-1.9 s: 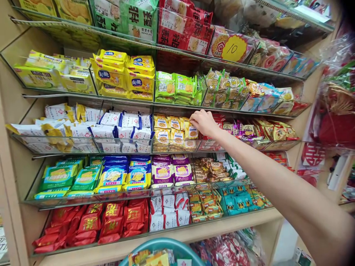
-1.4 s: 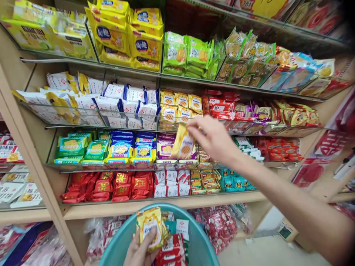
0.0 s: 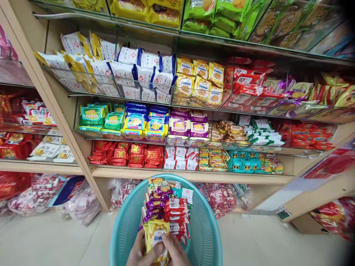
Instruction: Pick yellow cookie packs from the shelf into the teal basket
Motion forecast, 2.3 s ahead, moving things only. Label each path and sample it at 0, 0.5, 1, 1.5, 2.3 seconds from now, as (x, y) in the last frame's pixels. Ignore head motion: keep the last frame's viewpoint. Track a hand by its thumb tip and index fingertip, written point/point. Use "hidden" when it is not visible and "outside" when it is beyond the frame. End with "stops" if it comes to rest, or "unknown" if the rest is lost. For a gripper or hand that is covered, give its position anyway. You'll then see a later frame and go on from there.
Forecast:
yellow cookie pack: (159, 239) (163, 244) (164, 242) (162, 242) (161, 256)
stack of yellow cookie packs: (153, 241) (158, 244) (158, 244) (157, 245) outside
left hand: (160, 241)/(155, 230) (166, 245)/(159, 230) (161, 239)/(156, 230) (161, 242)/(157, 230) (125, 239)/(119, 225)
right hand: (166, 233)/(162, 230) (171, 225)/(165, 221) (167, 232)/(163, 227) (164, 235)/(161, 230) (157, 245)/(156, 258)

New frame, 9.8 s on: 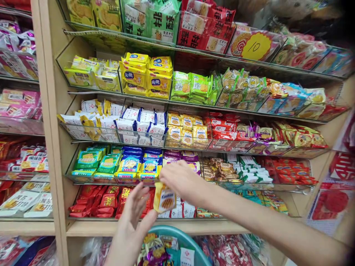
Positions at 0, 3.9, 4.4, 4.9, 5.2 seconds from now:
stack of yellow cookie packs: hidden hidden hidden (172, 255) outside
yellow cookie pack: hidden (200, 131) (200, 126) (184, 170) (172, 244)
right hand: (163, 174)/(166, 178) (201, 122)/(199, 125) (204, 115)/(202, 118) (190, 159)/(188, 162) (176, 223)/(179, 230)

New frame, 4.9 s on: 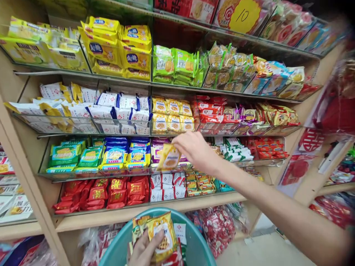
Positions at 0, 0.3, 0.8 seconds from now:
stack of yellow cookie packs: (162, 236) (165, 253) outside
yellow cookie pack: (169, 157) (160, 229) (160, 254)
left hand: (165, 228)/(162, 225) (161, 238)/(157, 229) (149, 233)/(157, 231)
right hand: (175, 146)/(173, 149) (163, 209)/(166, 215) (156, 227)/(159, 234)

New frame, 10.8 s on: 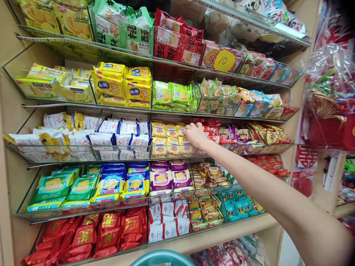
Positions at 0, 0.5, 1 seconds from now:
yellow cookie pack: (184, 132) (186, 127) (164, 225)
right hand: (187, 133)/(186, 136) (192, 116)/(190, 120) (171, 201)/(174, 208)

